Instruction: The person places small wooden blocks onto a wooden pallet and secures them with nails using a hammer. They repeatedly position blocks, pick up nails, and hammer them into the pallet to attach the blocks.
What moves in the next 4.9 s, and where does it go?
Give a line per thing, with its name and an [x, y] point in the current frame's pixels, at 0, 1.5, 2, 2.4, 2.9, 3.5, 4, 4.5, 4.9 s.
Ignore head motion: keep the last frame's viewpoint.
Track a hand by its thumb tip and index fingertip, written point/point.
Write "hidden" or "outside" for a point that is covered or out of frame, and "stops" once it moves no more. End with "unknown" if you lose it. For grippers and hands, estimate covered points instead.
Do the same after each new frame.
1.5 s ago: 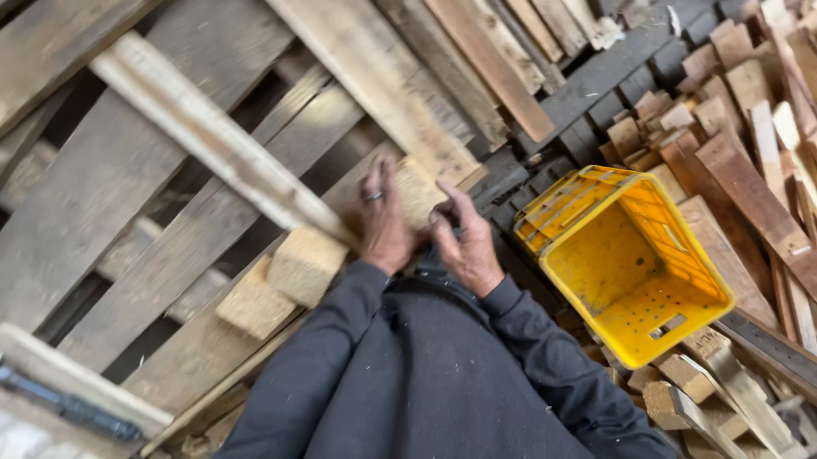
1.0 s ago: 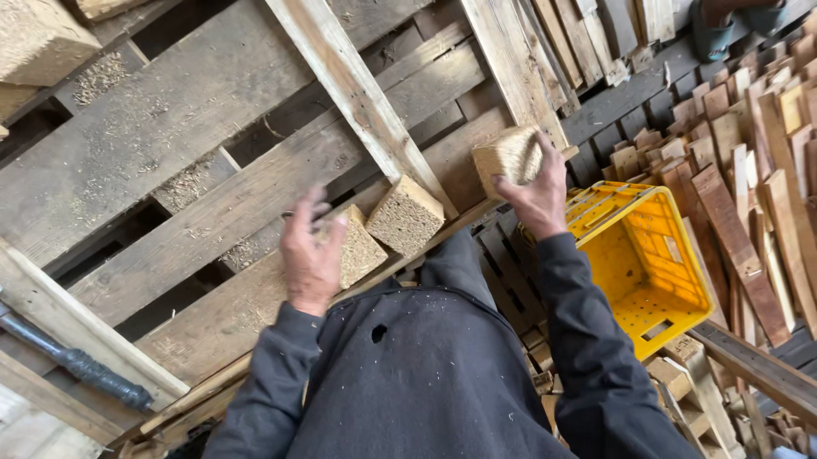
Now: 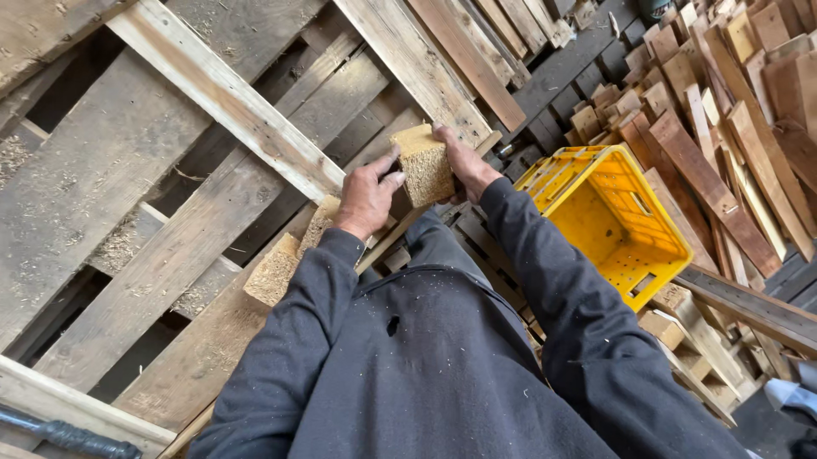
chipboard block: [424, 164] [401, 178] [421, 175] [414, 167] [401, 170] [426, 177] [427, 158] stops
chipboard block: [322, 223] [322, 223] [322, 223] [322, 223] [322, 223] [322, 223] [322, 223] [310, 271] [322, 257]
chipboard block: [273, 272] [273, 272] [273, 272] [273, 272] [273, 272] [273, 272] [273, 272] [275, 309] [240, 345]
left hand: [403, 176]/[396, 147] [356, 171]/[358, 175] [389, 162]/[379, 136] [392, 196]/[390, 188] [372, 192]/[367, 161] [398, 180]/[398, 146] [295, 300]/[241, 270] [308, 336]/[253, 279] [281, 359]/[213, 306]
right hand: [433, 121]/[423, 148] [432, 247]/[422, 233] [438, 194]/[445, 170] [431, 214]/[439, 189] [425, 219]/[424, 178] [416, 225]/[424, 204] [362, 274]/[359, 220] [334, 299]/[334, 235] [343, 279]/[353, 216]

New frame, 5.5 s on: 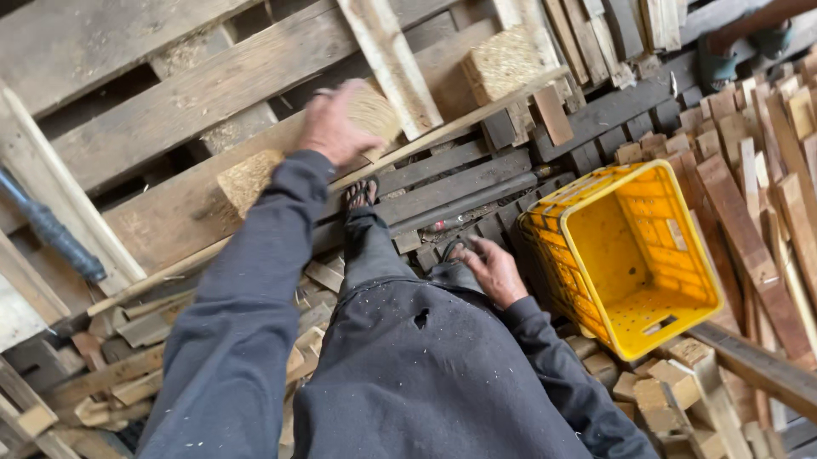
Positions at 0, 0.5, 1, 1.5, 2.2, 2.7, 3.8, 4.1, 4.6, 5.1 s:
chipboard block: [370, 117] [372, 116] [388, 116] [354, 103] stops
chipboard block: [250, 182] [250, 182] [250, 182] [250, 182] [250, 135] [261, 145] [249, 166] [237, 160] [265, 155] [265, 169]
left hand: [385, 147]/[360, 84] [385, 147]/[343, 69] [406, 160]/[379, 80] [280, 221]/[247, 200] [258, 173]/[249, 151] [290, 179]/[272, 165] [281, 191]/[258, 187] [258, 192]/[233, 183] [244, 150]/[236, 133] [250, 173]/[231, 166]
right hand: [461, 253]/[469, 236] [464, 241]/[469, 226] [434, 226]/[437, 215] [320, 188]/[310, 138] [264, 135]/[270, 98] [279, 140]/[280, 95] [261, 152]/[248, 126] [260, 138]/[241, 100] [303, 195]/[303, 181] [300, 170]/[303, 148]

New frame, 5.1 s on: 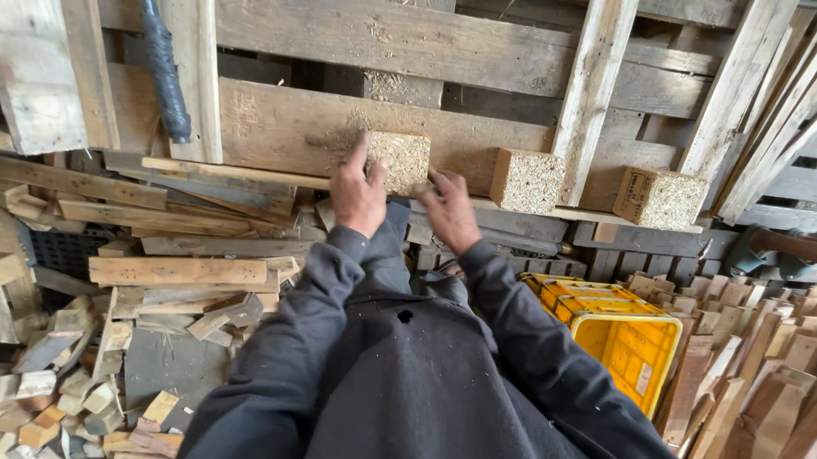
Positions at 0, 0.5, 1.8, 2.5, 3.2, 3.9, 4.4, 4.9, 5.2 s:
chipboard block: [397, 162] [379, 135] [404, 141] [406, 153] [408, 153] [408, 153] [408, 153] [417, 160] [426, 163]
left hand: [380, 156]/[362, 132] [344, 138]/[334, 117] [386, 129]/[376, 92] [392, 133]/[405, 102] [406, 135]/[412, 103] unknown
right hand: [426, 183]/[435, 160] [384, 233]/[366, 213] [428, 175]/[424, 160] [388, 221]/[398, 178] [414, 227]/[413, 202] [448, 251]/[442, 229] [408, 158]/[443, 107] [425, 178]/[454, 138] [445, 188]/[468, 147]

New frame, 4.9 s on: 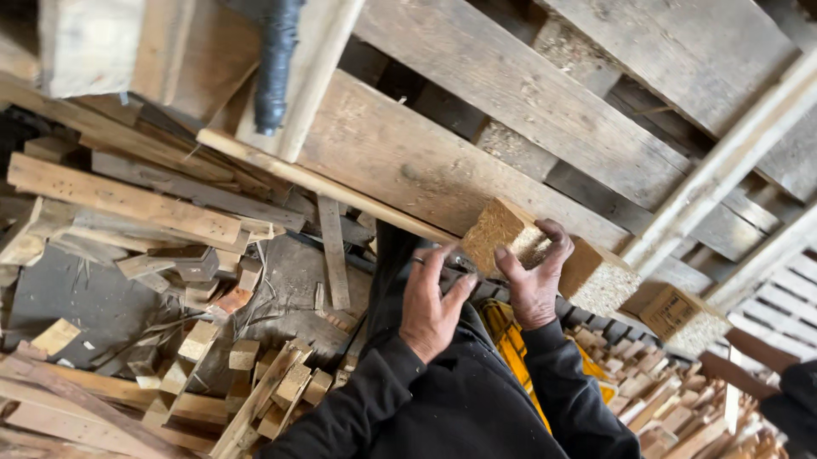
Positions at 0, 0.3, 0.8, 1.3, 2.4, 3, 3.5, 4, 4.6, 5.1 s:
chipboard block: [503, 237] [520, 253] [488, 226] stops
weathered wooden plank: outside outside outside outside [775, 190] [672, 282] [660, 316] [590, 309] [596, 321] [591, 320]
left hand: [477, 281]/[461, 246] [497, 296]/[489, 249] [464, 261]/[440, 241] [596, 175]/[622, 113] [710, 162]/[690, 149] [623, 241]/[608, 246] [593, 296]/[588, 256] [569, 310]/[622, 274] [612, 342]/[675, 329] [613, 346]/[669, 330]
right hand: [501, 254]/[540, 223] [520, 274]/[549, 236] [463, 246]/[508, 213] [586, 225]/[598, 206] [780, 287]/[756, 263] [769, 332]/[766, 313] [681, 343]/[670, 330] [607, 347]/[630, 351] [611, 330]/[667, 349] [611, 330]/[664, 348]

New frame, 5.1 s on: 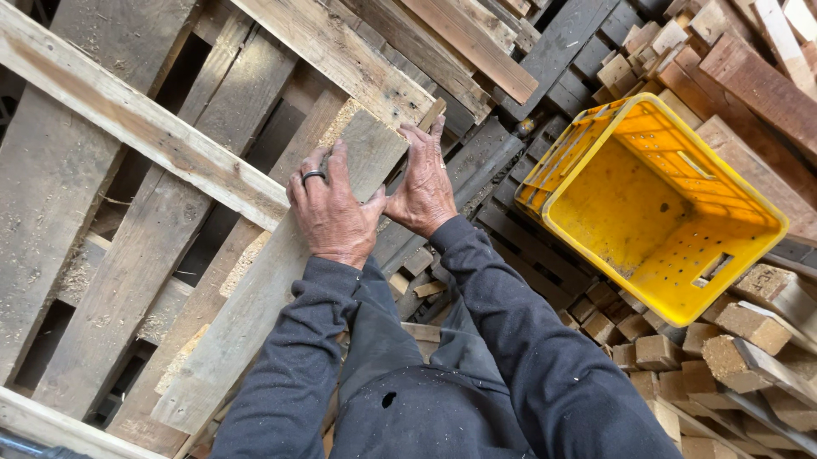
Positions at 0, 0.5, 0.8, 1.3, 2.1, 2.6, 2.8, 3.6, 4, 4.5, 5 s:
weathered wooden plank: [277, 274] [273, 277] [248, 275] stops
left hand: [384, 194]/[340, 142] [389, 184]/[343, 132] [387, 201]/[323, 154] [389, 385]/[372, 367] outside outside outside outside outside outside outside
right hand: [361, 195]/[398, 122] [351, 190]/[399, 105] [418, 209]/[446, 155] [404, 368]/[393, 356] outside outside outside outside outside outside outside

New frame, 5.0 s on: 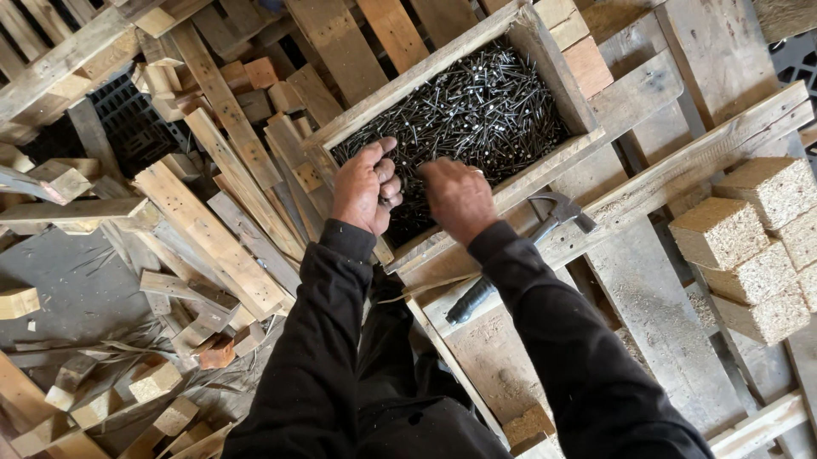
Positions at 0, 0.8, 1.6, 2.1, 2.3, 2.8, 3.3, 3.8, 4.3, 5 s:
claw hammer: [526, 249] [526, 249] [526, 249] [587, 266] [676, 388] outside outside outside outside outside
handful of nails: [386, 189] [445, 179] [491, 269] [498, 314] [544, 382] outside outside outside outside outside
left hand: [375, 143]/[392, 144] [438, 134]/[452, 156] [496, 255]/[495, 258] [502, 303]/[501, 301] [545, 378]/[545, 380] outside outside outside outside outside
right hand: [427, 178]/[423, 170] [456, 167]/[451, 153] [477, 295]/[502, 299] [528, 309]/[547, 309] [578, 438]/[594, 429] outside outside outside outside outside

